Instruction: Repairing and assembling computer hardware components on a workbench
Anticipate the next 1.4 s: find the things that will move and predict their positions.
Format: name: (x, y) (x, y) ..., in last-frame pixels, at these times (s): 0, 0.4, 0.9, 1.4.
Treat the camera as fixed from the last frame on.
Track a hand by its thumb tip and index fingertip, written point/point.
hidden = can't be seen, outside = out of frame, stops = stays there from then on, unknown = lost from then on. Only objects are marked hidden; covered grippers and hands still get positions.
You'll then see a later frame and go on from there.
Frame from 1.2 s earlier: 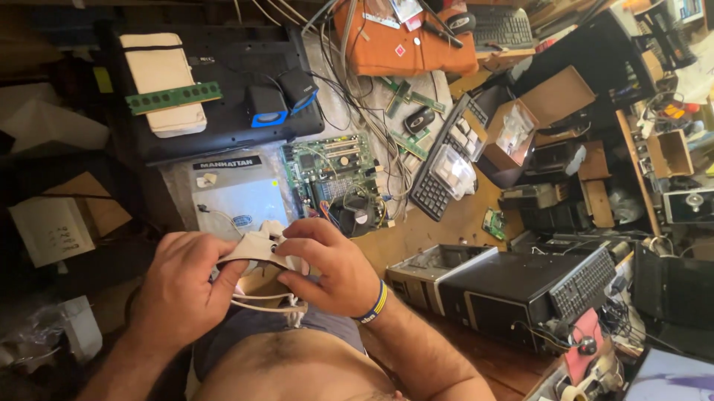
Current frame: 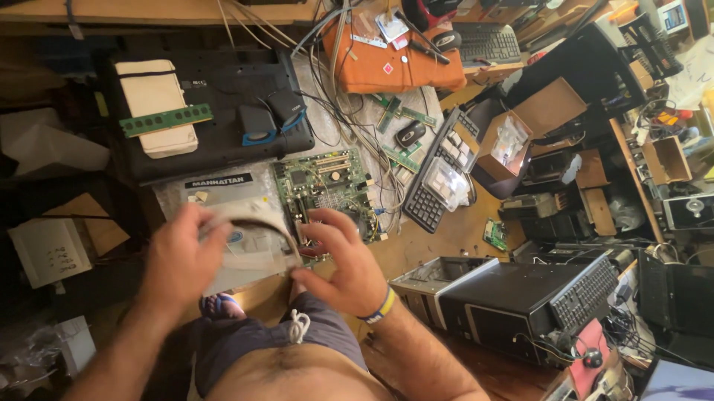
white-framed sunglasses: (254, 221) (232, 179) (219, 179) (219, 179)
left hand: (228, 227)/(217, 226) (209, 171)/(200, 176) unknown
right hand: (298, 272)/(303, 232) (352, 302)/(356, 277) (405, 276)/(406, 260) (406, 243)/(404, 233)

